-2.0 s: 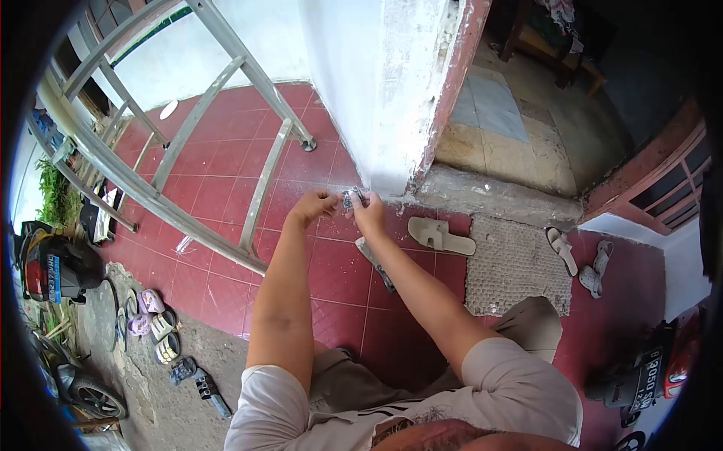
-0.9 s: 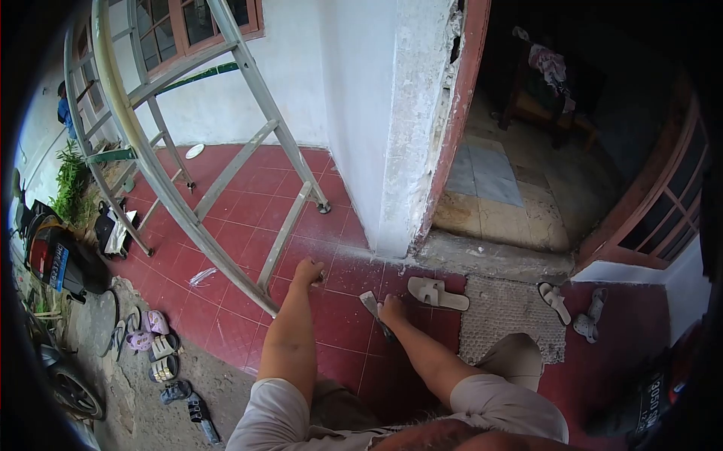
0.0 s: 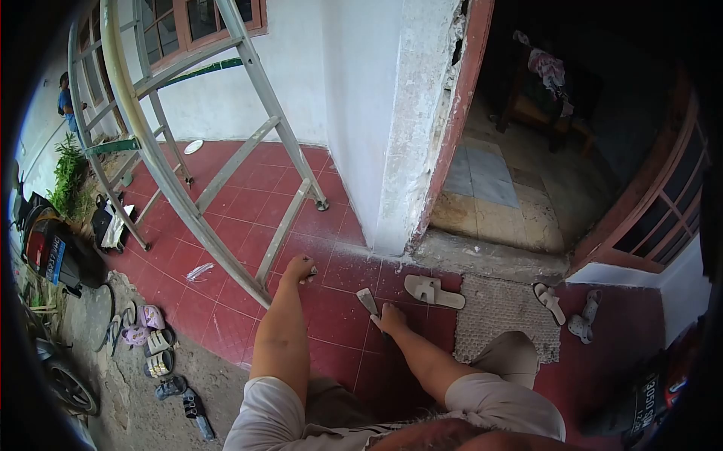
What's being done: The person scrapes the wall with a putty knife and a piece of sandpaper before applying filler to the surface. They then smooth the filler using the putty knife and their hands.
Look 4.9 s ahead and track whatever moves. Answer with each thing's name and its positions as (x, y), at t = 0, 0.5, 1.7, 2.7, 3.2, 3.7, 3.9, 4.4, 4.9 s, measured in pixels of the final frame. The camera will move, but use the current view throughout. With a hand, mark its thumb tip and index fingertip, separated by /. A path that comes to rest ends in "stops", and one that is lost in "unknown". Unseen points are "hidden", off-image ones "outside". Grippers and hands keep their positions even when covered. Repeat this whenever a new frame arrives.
small folded piece of sandpaper: (312, 272) (312, 273) (311, 272) (311, 273) (314, 271) (352, 240) (359, 224) (375, 166) (438, 15)
left hand: (312, 259)/(312, 260) (313, 260)/(313, 262) (313, 260)/(313, 261) (315, 260)/(314, 262) (316, 259)/(316, 259) (349, 226)/(348, 230) (356, 211)/(355, 215) (370, 158)/(368, 159) (436, 9)/outside
right hand: (372, 314)/(385, 306) (372, 315)/(384, 308) (372, 315)/(384, 310) (375, 305)/(387, 305) (374, 297)/(382, 294) (351, 244)/(358, 228) (360, 229)/(362, 215) (475, 48)/(490, 35) outside

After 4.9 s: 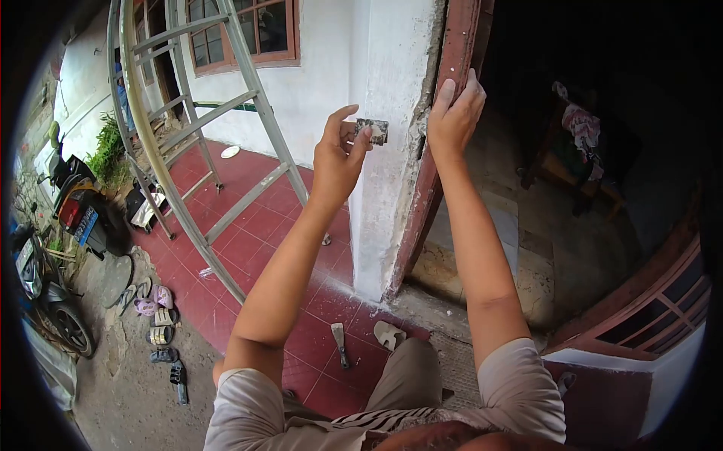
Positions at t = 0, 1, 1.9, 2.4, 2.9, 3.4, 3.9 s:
small folded piece of sandpaper: (372, 132) (416, 62) (423, 16) (421, 15) (415, 38) (421, 35) outside
left hand: (368, 127)/(358, 113) (419, 67)/(415, 51) (425, 29)/(430, 13) (424, 28)/(433, 14) (417, 53)/(428, 37) (425, 45)/(430, 29) outside

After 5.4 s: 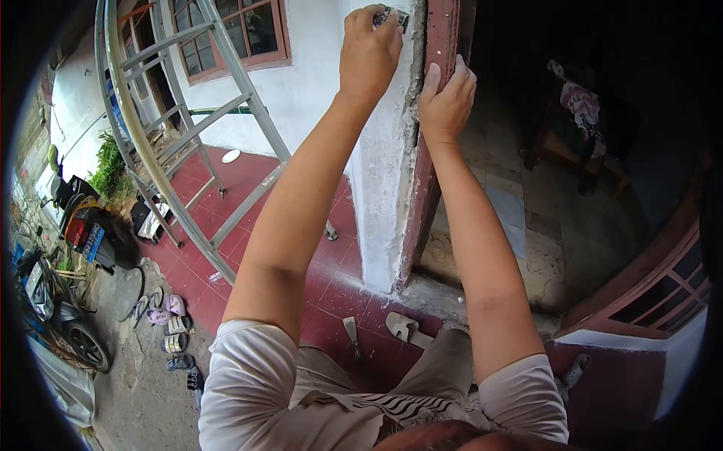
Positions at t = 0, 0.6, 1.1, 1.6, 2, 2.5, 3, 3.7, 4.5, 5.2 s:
small folded piece of sandpaper: (392, 20) (390, 92) (388, 151) (386, 150) (384, 110) (384, 108) (387, 106) (393, 59) (389, 116) (387, 157)
left hand: (400, 27)/(398, 12) (395, 101)/(395, 85) (392, 159)/(392, 146) (392, 157)/(392, 142) (392, 120)/(392, 106) (389, 117)/(389, 103) (394, 118)/(394, 103) (399, 68)/(400, 54) (398, 51)/(397, 38) (394, 165)/(393, 152)

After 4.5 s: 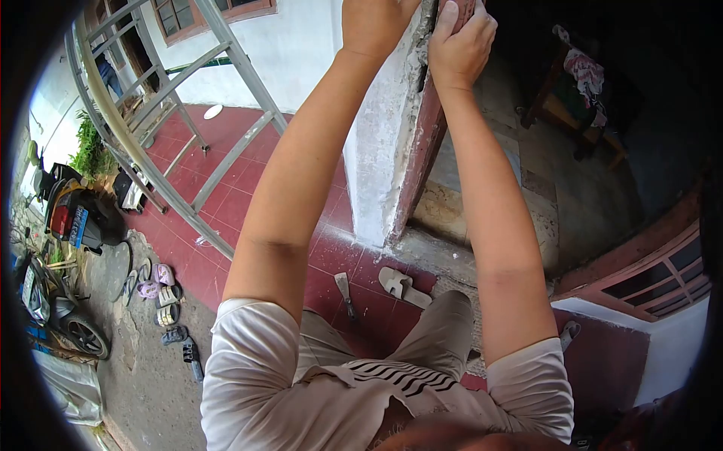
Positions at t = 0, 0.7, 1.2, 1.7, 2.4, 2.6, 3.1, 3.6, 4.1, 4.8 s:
small folded piece of sandpaper: (394, 55) (388, 102) (388, 90) outside (389, 65) (386, 84) (380, 125) (381, 135) (384, 112) (373, 166)
left hand: outside (395, 111)/(396, 96) (396, 98)/(397, 82) outside outside (398, 9)/outside (384, 130)/(377, 116) (379, 133)/(372, 131) (381, 108)/(372, 110) (371, 164)/(362, 166)

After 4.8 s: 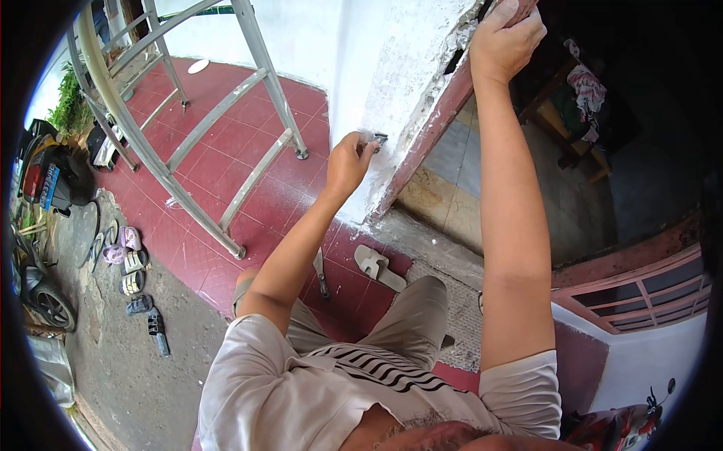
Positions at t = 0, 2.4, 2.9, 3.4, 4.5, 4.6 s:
putty knife with dark handle: (321, 273) (321, 273) (321, 273) (323, 261) outside hidden

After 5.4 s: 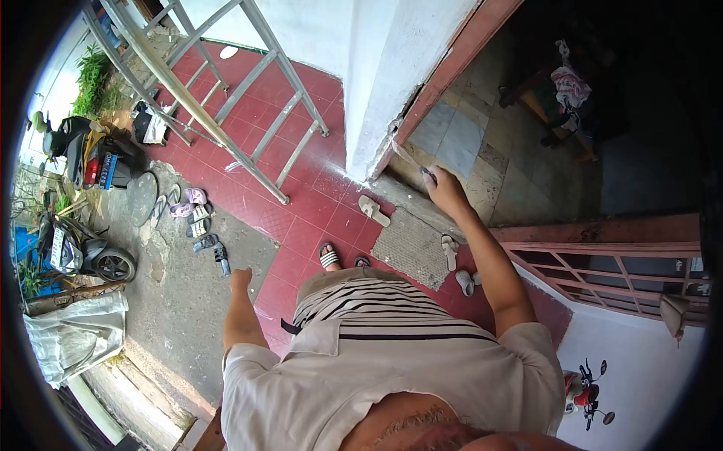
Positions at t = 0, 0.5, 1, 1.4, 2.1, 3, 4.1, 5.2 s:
putty knife with dark handle: (415, 163) (404, 67) (390, 80) (394, 79) (261, 105) hidden (480, 235) (493, 225)
small folded piece of sandpaper: hidden hidden hidden hidden hidden hidden (356, 160) (407, 88)
left hand: (249, 265)/(240, 272) (273, 237)/(265, 242) (270, 269)/(265, 280) (273, 249)/(270, 258) (247, 202)/(255, 208) (275, 237)/(268, 245) (354, 145)/(352, 149) (412, 90)/(404, 81)
right hand: (427, 173)/(428, 169) (431, 64)/(436, 59) (411, 69)/(418, 70) (416, 72)/(422, 70) (269, 166)/(252, 158) (294, 148)/(298, 137) (472, 229)/(473, 230) (495, 226)/(495, 228)

